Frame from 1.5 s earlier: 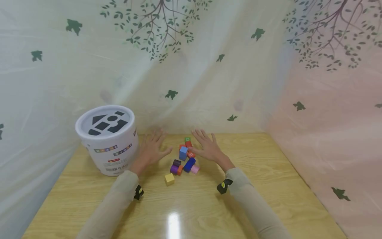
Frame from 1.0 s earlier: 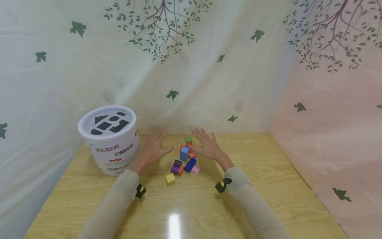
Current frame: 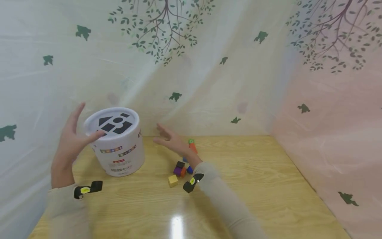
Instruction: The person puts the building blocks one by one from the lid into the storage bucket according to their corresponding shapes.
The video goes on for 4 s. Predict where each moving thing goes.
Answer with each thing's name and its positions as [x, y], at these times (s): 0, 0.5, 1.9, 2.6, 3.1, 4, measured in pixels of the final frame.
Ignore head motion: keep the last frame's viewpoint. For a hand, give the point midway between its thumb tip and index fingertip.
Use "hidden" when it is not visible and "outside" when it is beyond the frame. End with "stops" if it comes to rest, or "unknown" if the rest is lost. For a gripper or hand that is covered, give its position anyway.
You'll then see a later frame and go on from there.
white shape-sorter bucket: [116, 142] [116, 142] [147, 138] [156, 138] stops
left hand: [95, 118] [91, 145] [130, 141] [139, 140] [133, 132] [141, 120]
right hand: [156, 131] [147, 139] [168, 137] [177, 138] [178, 138] [190, 157]

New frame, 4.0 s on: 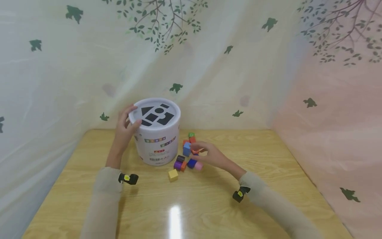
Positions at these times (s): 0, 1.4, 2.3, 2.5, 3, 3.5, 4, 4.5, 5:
pink block: [198, 166] [198, 166] [199, 169] [198, 169] [197, 170] [193, 146] [172, 122] [156, 117] [148, 120]
right hand: [191, 152] [199, 167] [198, 171] [198, 171] [197, 171] [192, 147] [171, 124] [155, 118] [146, 120]

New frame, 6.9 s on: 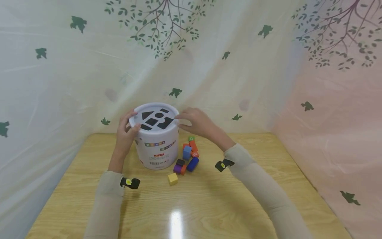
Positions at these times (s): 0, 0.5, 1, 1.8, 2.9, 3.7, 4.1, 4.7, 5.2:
light blue arch block: [187, 153] [187, 153] [187, 153] [187, 153] [191, 139] [183, 115] [174, 116] [166, 120] [166, 121]
right hand: [177, 124] [188, 143] [185, 150] [186, 152] [195, 136] [188, 112] [179, 111] [171, 115] [169, 116]

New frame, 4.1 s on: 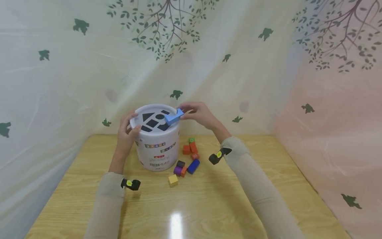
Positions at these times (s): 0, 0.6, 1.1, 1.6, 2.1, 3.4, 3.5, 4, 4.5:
light blue arch block: [174, 118] [167, 122] [166, 123] [168, 122] hidden hidden hidden hidden hidden
right hand: [180, 113] [172, 116] [170, 118] [170, 118] [170, 120] [188, 127] [188, 131] [189, 145] [187, 149]

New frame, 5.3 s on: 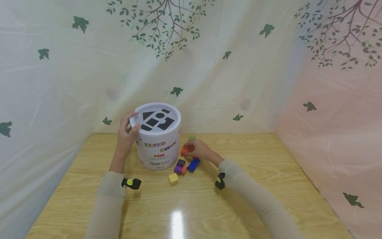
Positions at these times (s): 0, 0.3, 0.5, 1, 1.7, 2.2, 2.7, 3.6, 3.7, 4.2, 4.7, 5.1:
red-orange cube block: [184, 151] [183, 153] [183, 154] [184, 154] [186, 154] [186, 146] [191, 132] [181, 110] [178, 110] [162, 114] [155, 116] [152, 119]
right hand: [185, 151] [185, 153] [185, 153] [185, 154] [188, 152] [188, 145] [194, 131] [184, 109] [180, 109] [165, 113] [158, 116] [154, 119]

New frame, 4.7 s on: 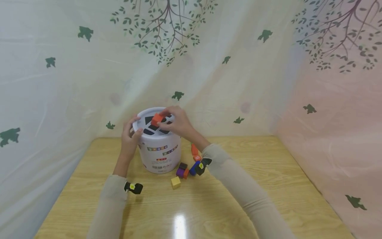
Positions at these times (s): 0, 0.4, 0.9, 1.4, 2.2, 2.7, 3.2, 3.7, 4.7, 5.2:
right hand: [160, 120] [156, 122] [157, 124] [157, 125] [157, 124] [167, 122] [187, 121] [193, 136] [193, 148] [195, 149]

